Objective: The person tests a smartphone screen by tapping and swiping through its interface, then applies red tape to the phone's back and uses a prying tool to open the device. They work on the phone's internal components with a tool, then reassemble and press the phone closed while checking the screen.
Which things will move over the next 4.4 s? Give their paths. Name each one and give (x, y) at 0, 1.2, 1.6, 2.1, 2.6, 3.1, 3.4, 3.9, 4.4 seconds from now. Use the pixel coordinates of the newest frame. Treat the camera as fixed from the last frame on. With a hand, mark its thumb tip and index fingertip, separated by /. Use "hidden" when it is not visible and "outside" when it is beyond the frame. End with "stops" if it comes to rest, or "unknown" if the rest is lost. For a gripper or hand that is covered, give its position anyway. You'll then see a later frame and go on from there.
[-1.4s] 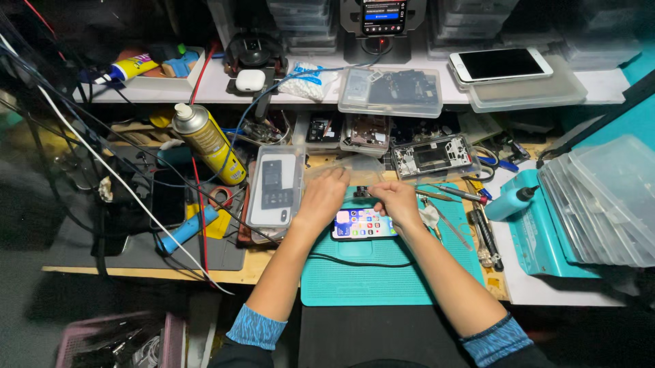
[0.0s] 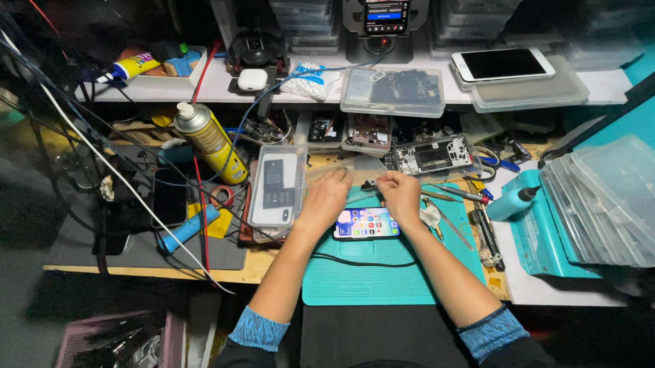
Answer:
left hand: (345, 186)/(348, 177) (331, 187)/(334, 186) (335, 182)/(336, 183) (333, 179)/(332, 181) (332, 180)/(335, 179) (333, 184)/(336, 182) (348, 184)/(350, 181) (329, 188)/(330, 182) (332, 197)/(332, 190)
right hand: (375, 176)/(375, 178) (377, 195)/(377, 188) (374, 191)/(376, 182) (371, 193)/(372, 184) (375, 192)/(374, 183) (371, 190)/(368, 185) (376, 187)/(385, 173) (359, 172)/(378, 165) (378, 169)/(382, 182)

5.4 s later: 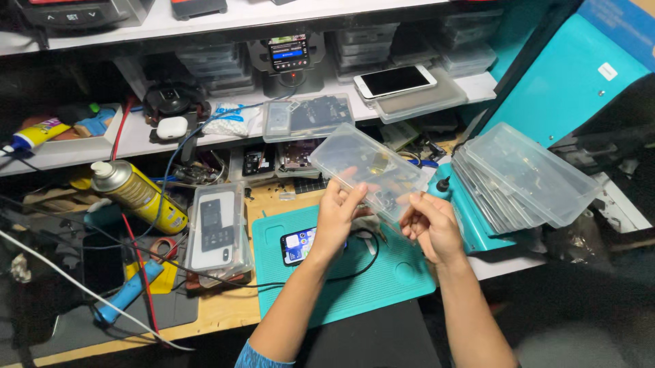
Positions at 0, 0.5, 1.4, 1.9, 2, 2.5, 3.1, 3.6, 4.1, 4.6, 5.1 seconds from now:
smartphone with lit screen: (307, 244) (307, 244) (307, 244) (307, 244) (307, 244) (307, 244) (307, 244) (307, 244) (307, 244) (325, 236) (327, 236)
clear plastic parts box: (368, 171) (297, 174) (378, 167) (449, 100) (465, 74) (466, 68) (268, 110) (229, 75) (224, 81) hidden hidden
small black phone component: (381, 200) (377, 198) (370, 194) (438, 123) (450, 99) (453, 84) (273, 141) hidden hidden hidden hidden
left hand: (362, 188)/(357, 171) (290, 200)/(291, 186) (373, 209)/(359, 178) (352, 212)/(341, 194) (344, 214)/(333, 197) (346, 221)/(338, 208) (309, 221)/(300, 207) (301, 228)/(295, 216) (302, 231)/(294, 221) (321, 260)/(296, 215) (319, 258)/(307, 210)
right hand: (418, 196)/(404, 203) (335, 204)/(329, 208) (400, 203)/(391, 199) (468, 132)/(457, 135) (484, 107)/(469, 111) (487, 90)/(472, 90) (301, 137)/(293, 137) (232, 75)/(221, 77) (243, 139)/(236, 116) (348, 246)/(341, 208) (342, 252)/(325, 216)

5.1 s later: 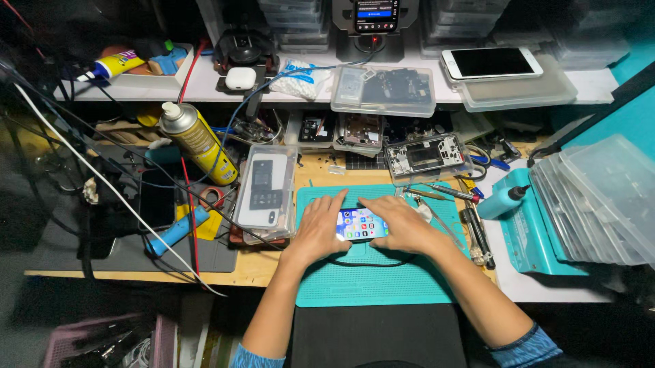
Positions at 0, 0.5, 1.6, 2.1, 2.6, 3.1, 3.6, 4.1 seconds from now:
smartphone with lit screen: (360, 223) (360, 196) (342, 190) (349, 197) (370, 201) (366, 204) (363, 205) (360, 205)
black charging cable: (348, 264) (348, 276) (349, 283) stops
left hand: (346, 246)/(343, 188) (337, 203)/(329, 167) (303, 172)/(356, 171) (313, 177)/(367, 181) (339, 175)/(382, 178) (334, 179)/(381, 182) (333, 180)/(382, 183) (328, 179)/(377, 181)
right hand: (374, 246)/(363, 199) (365, 228)/(379, 166) (371, 247)/(356, 233) (382, 237)/(368, 221) (390, 221)/(379, 193) (390, 231)/(378, 212) (393, 239)/(379, 219) (387, 246)/(373, 228)

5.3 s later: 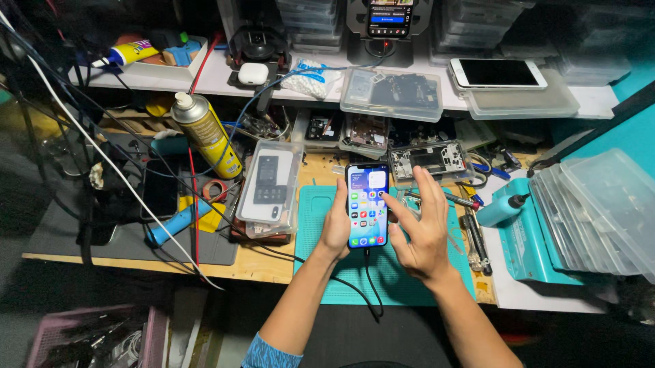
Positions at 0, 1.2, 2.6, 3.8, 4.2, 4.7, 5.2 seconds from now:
smartphone with lit screen: (367, 205) (349, 201) (370, 201) (372, 202) (362, 199) (362, 199) (369, 201)
left hand: (339, 181)/(383, 187) (318, 178)/(368, 180) (340, 177)/(388, 188) (339, 178)/(385, 181) (329, 175)/(384, 190) (328, 176)/(383, 185) (336, 175)/(388, 187)
right hand: (393, 224)/(387, 194) (408, 219)/(404, 199) (381, 237)/(377, 208) (389, 238)/(384, 205) (380, 251)/(367, 225) (383, 252)/(369, 227) (386, 236)/(379, 207)

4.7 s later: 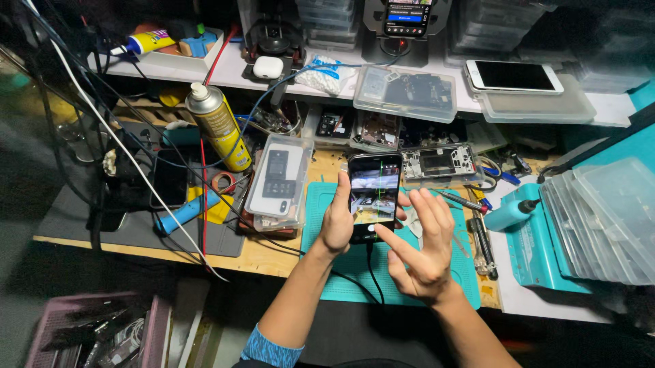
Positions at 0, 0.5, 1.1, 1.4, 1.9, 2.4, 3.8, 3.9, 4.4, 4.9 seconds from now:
smartphone with lit screen: (372, 197) (379, 199) (376, 197) (364, 191) (364, 194) (362, 208) (350, 218) (349, 218) (358, 213) (361, 215)
red tape roll: (223, 183) (223, 183) (223, 183) (223, 183) (223, 183) (223, 183) (211, 193) (214, 192) (218, 171) (320, 183)
black charging cable: (353, 280) (358, 282) (356, 279) (355, 281) (356, 283) (367, 286) (335, 265) stops
left hand: (339, 172)/(394, 183) (347, 172)/(399, 186) (345, 172)/(392, 181) (330, 165)/(385, 168) (331, 173)/(382, 172) (334, 201)/(364, 188) (230, 182)/(234, 178) (233, 184)/(237, 182) (225, 175)/(226, 160) (317, 201)/(311, 179)
right hand: (392, 251)/(379, 225) (396, 235)/(390, 205) (393, 232)/(388, 203) (390, 256)/(377, 235) (381, 236)/(403, 192) (368, 241)/(387, 192) (342, 231)/(347, 198) (337, 232)/(340, 200) (360, 223)/(365, 198) (360, 229)/(363, 194)

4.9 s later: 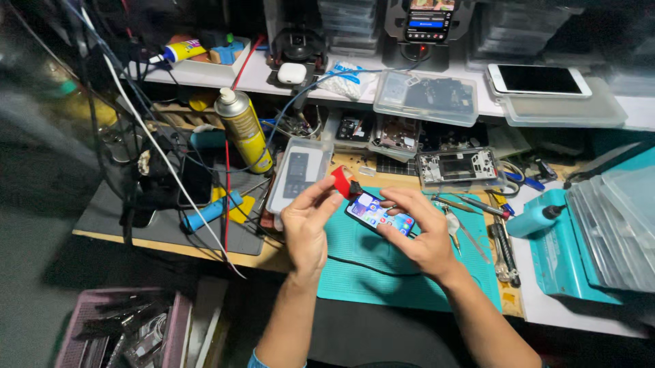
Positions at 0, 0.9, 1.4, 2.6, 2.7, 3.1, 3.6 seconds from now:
red tape roll: (341, 182) (368, 197) (363, 185) (442, 240) (438, 244) (425, 242) (412, 224)
small black tape scrap: (355, 188) (376, 206) (461, 182) (461, 205) (461, 206) (473, 207) outside
left hand: (339, 199)/(332, 178) (361, 204)/(357, 192) (348, 196)/(348, 175) (452, 211)/(457, 212) (448, 215)/(457, 214) (435, 210)/(443, 204) (404, 199)/(414, 198)
right hand: (380, 228)/(384, 193) (386, 210)/(383, 197) (455, 179)/(449, 175) (466, 221)/(472, 205) (470, 217)/(473, 204) (482, 210)/(478, 209) outside

